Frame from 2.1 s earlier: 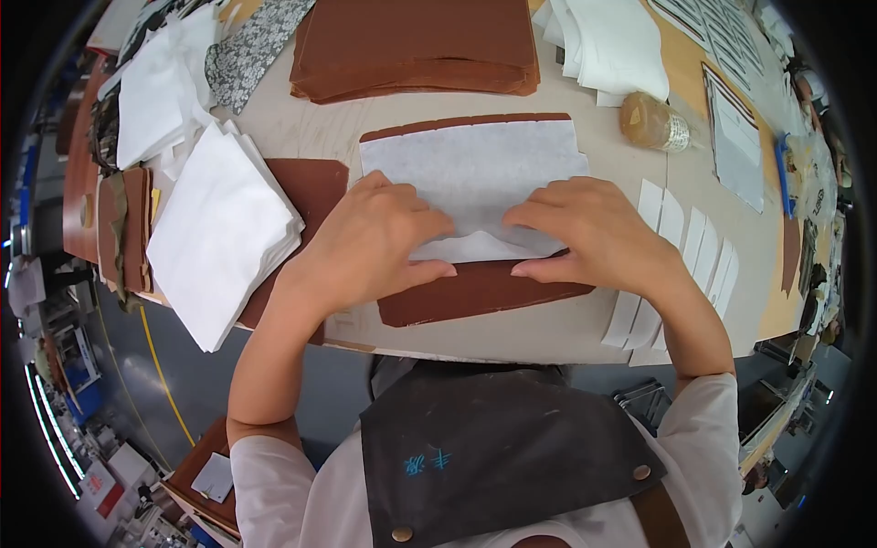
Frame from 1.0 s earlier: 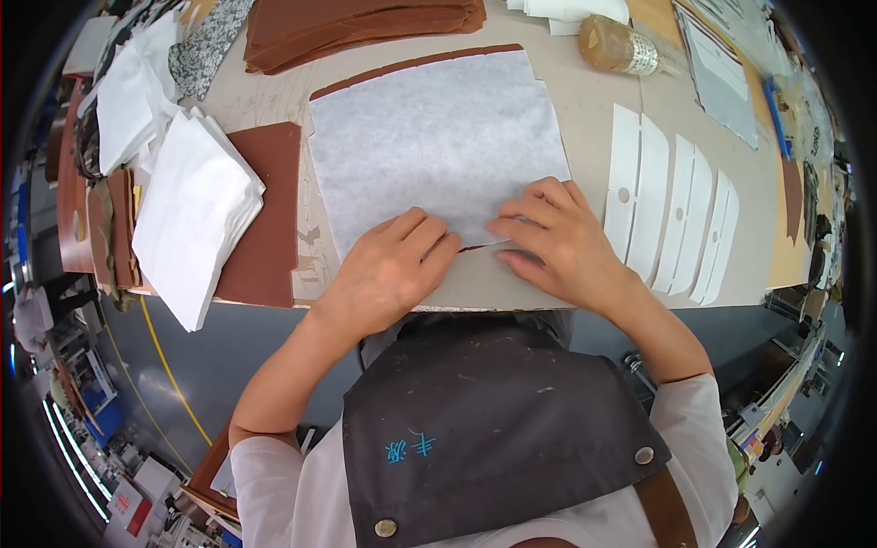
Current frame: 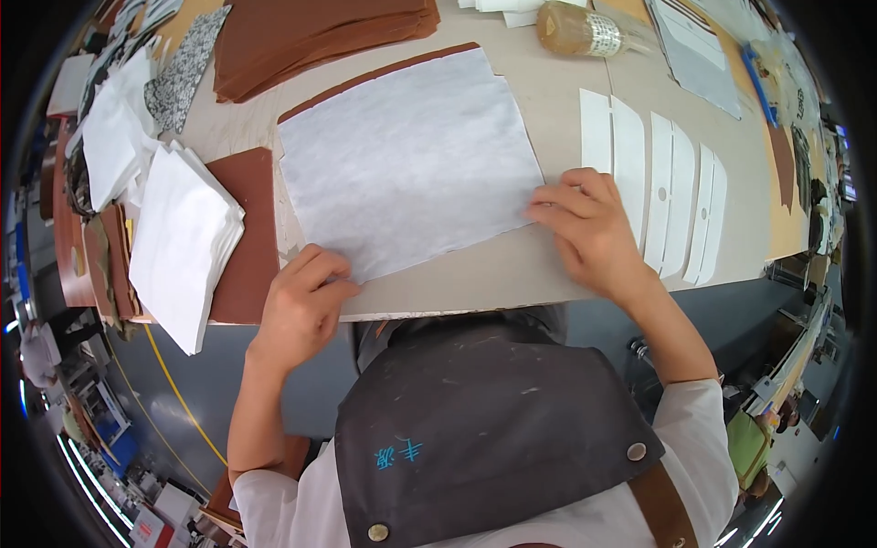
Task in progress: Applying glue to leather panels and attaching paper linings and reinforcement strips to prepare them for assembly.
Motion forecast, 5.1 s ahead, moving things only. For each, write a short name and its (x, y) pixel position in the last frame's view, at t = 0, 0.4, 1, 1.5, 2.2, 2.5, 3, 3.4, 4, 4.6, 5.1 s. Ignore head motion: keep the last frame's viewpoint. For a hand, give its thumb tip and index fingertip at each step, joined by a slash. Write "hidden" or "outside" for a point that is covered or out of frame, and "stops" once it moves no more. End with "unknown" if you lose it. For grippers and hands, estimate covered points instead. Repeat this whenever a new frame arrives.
white paper lining sheet: (408, 164) (408, 164) (408, 164) (408, 164) (408, 164) (408, 164) (408, 164) (408, 164) (408, 164) (408, 164) (422, 198)
white slotted reinforcement strip: (611, 151) (611, 151) (606, 184) (562, 202) (401, 134) (403, 133) (403, 133) (397, 130) stops
left hand: (336, 292)/(355, 285) (455, 180)/(486, 170) (523, 237)/(573, 231) (467, 148)/(446, 100) (306, 148)/(295, 158) (313, 149)/(300, 157) (314, 150)/(298, 160) (300, 160)/(280, 150) (354, 171)/(341, 118) (383, 270)/(338, 207) (340, 130)/(319, 90)
right hand: (558, 231)/(536, 221) (602, 226)/(585, 216) (580, 274)/(598, 234) (657, 249)/(672, 242) (480, 81)/(500, 83) (483, 84)/(503, 82) (482, 86)/(501, 83) (482, 85)/(481, 62) (457, 120)/(432, 81) (489, 203)/(484, 138) (487, 106)/(491, 57)

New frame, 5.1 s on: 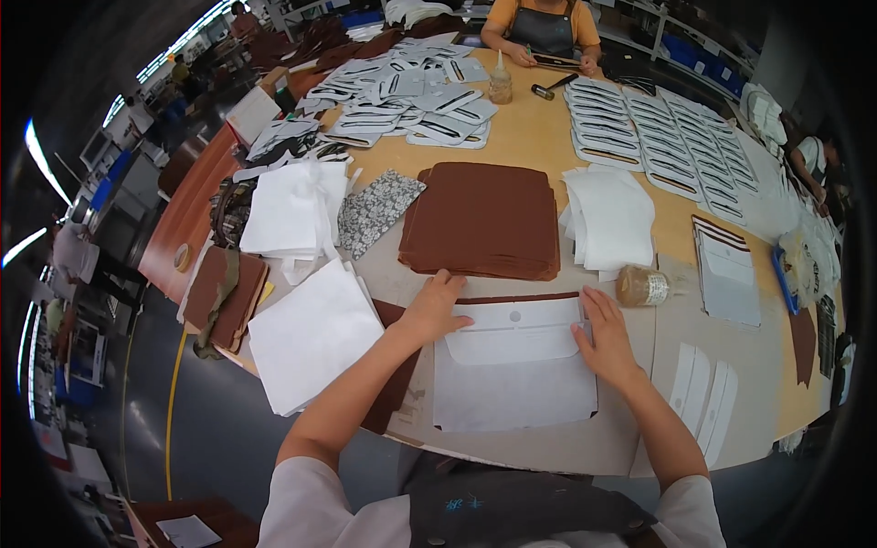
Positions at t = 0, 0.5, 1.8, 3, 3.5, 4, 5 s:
white paper lining sheet: (515, 386) (517, 386) (723, 309) (732, 306) stops
brown leather panel: (515, 297) (517, 300) (723, 254) (729, 251) (729, 251) (729, 251) hidden
white slotted reinforcement strip: (515, 333) (510, 336) (721, 274) (729, 270) stops
plastic glue bottle: (643, 286) (643, 286) hidden (675, 301) (670, 358) (670, 343) (556, 271)
brown leather panel: (484, 215) (484, 215) (484, 215) (489, 208) (494, 206) (520, 345) (528, 377)
left hand: (467, 319)/(464, 283) (430, 342)/(428, 310) (694, 266)/(694, 262) (479, 240)/(477, 236) (486, 246)/(489, 240) (511, 414)/(528, 396) (512, 459)/(512, 416)
right hand: (572, 332)/(583, 296) (554, 334)/(573, 290) (740, 275)/(751, 260) (682, 293)/(674, 279) (695, 354)/(675, 337) (695, 339)/(670, 316) (556, 269)/(556, 253)

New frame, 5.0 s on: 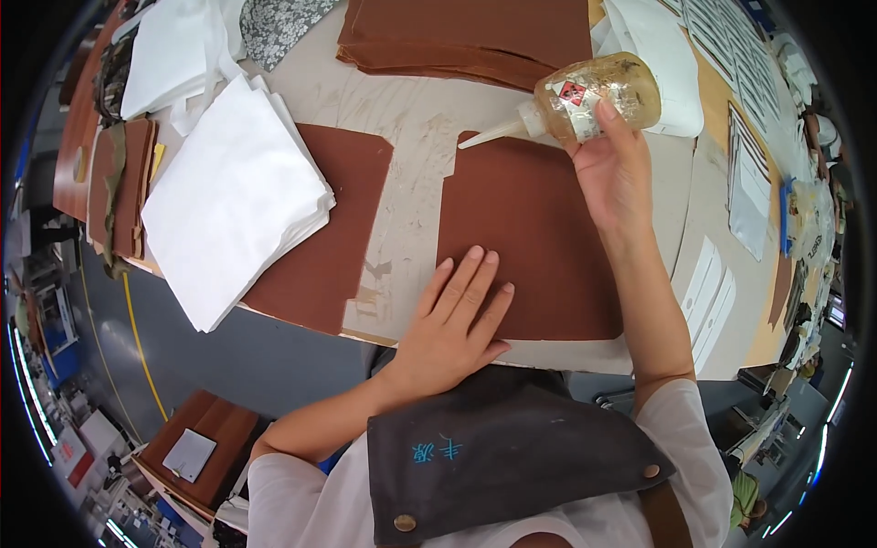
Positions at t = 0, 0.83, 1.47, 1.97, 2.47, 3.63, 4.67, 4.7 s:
plastic glue bottle: (592, 100) (581, 102) (579, 118) (570, 146) (550, 225) (662, 326) (583, 110) (579, 105)
right hand: (602, 100)/(592, 75) (572, 102)/(580, 77) (576, 118)/(581, 91) (562, 149)/(568, 117) (539, 242)/(548, 195) (621, 356)/(686, 287) (545, 125)/(580, 76) (534, 116)/(584, 59)

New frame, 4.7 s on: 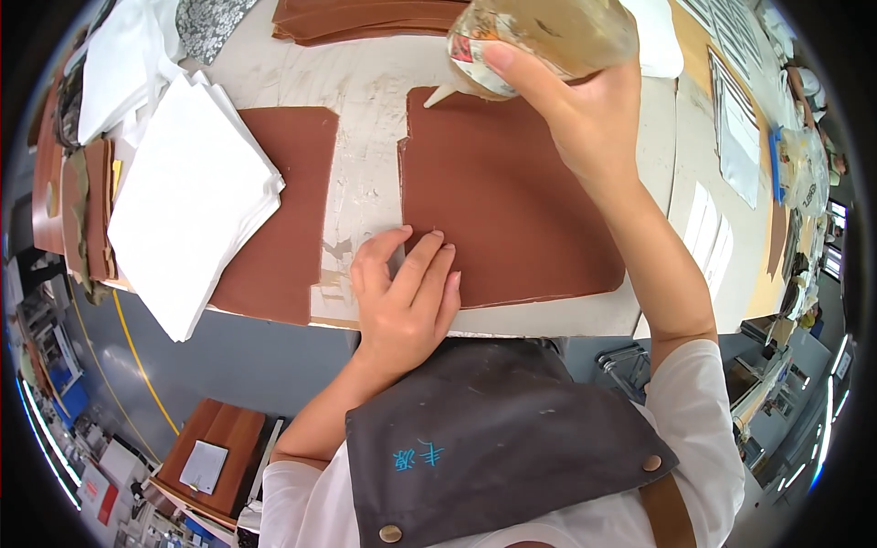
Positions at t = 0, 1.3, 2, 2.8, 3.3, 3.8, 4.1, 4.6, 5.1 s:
plastic glue bottle: (537, 38) (689, 93) (708, 128) (695, 205) (737, 173) (657, 91) stops
white paper lining sheet: (188, 203) (188, 203) (188, 203) (188, 203) (188, 203) (188, 203) (171, 197) (156, 216) (192, 205)
left hand: (441, 276)/(442, 250) (413, 272)/(422, 251) (400, 271)/(409, 251) (397, 260)/(406, 244) (396, 259)/(405, 239) (257, 219)/(247, 201) (244, 210)/(237, 202) (238, 214)/(208, 191) (139, 268)/(133, 263)
right hand: (484, 55)/outside (661, 92)/(672, 71) (701, 124)/(698, 101) (693, 204)/(687, 176) (721, 170)/(726, 137) (654, 95)/(654, 41) (383, 134)/(357, 86) (242, 176)/(239, 161) (231, 116)/(232, 98)

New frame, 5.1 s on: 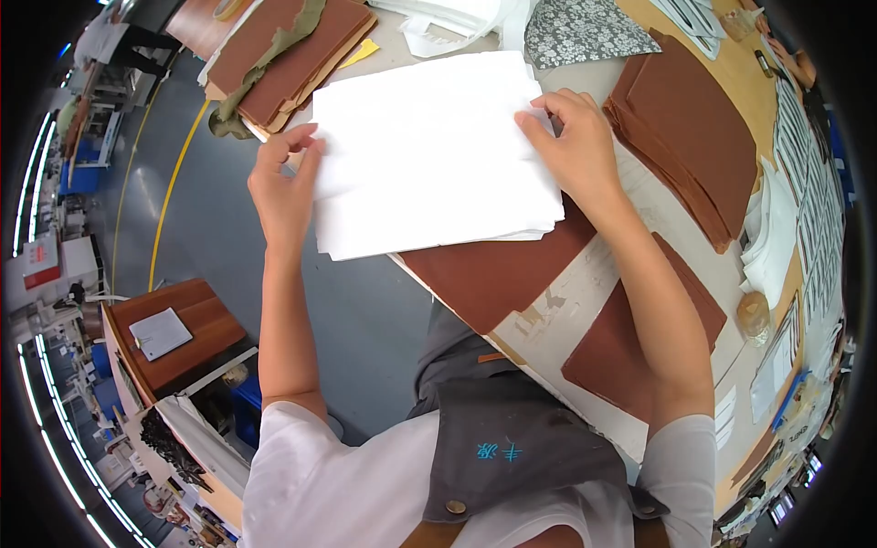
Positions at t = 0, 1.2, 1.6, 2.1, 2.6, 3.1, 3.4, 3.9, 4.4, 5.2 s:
white paper lining sheet: (428, 151) (421, 113) (442, 163) (545, 273) (670, 320) (661, 321) stops
left hand: (316, 148)/(311, 137) (290, 103)/(293, 93) (321, 235)/(317, 226) (435, 287)/(439, 268) (601, 295)/(612, 267) (608, 298)/(615, 270) (601, 293)/(611, 266) (595, 289)/(606, 262) (599, 293)/(608, 265) (588, 286)/(600, 259)
right hand: (521, 122)/(528, 109) (541, 78)/(534, 72) (572, 176)/(570, 158) (630, 293)/(629, 275) (696, 362)/(707, 350) (687, 365)/(696, 353) (686, 364)/(693, 355) (690, 360)/(694, 353) stops

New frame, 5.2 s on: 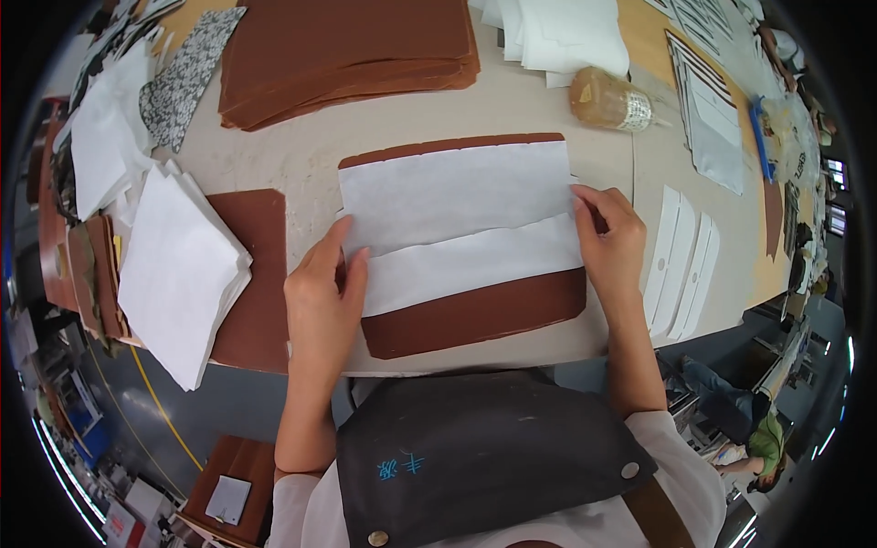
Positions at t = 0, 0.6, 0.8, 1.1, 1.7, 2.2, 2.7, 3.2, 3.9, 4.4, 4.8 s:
white paper lining sheet: (462, 223) (460, 220) (450, 214) (464, 227) (468, 220) (466, 202) (476, 227) (471, 262) (482, 262) (493, 241) (493, 241)
left hand: (358, 256)/(347, 224) (356, 217)/(362, 187) (346, 221)/(352, 185) (365, 222)/(370, 190) (383, 224)/(384, 199) (452, 255)/(451, 210) (445, 319)/(448, 289) (407, 345)/(427, 323) (408, 335)/(451, 324) (480, 304)/(507, 295) (521, 247)/(551, 249)
right hand: (580, 205)/(577, 192) (568, 196)/(558, 165) (566, 191)/(556, 159) (571, 200)/(565, 168) (556, 199)/(558, 170) (484, 263)/(475, 219) (514, 303)/(505, 272) (552, 313)/(545, 305) (578, 324)/(560, 310) (578, 321)/(562, 303) (574, 324)/(563, 311)

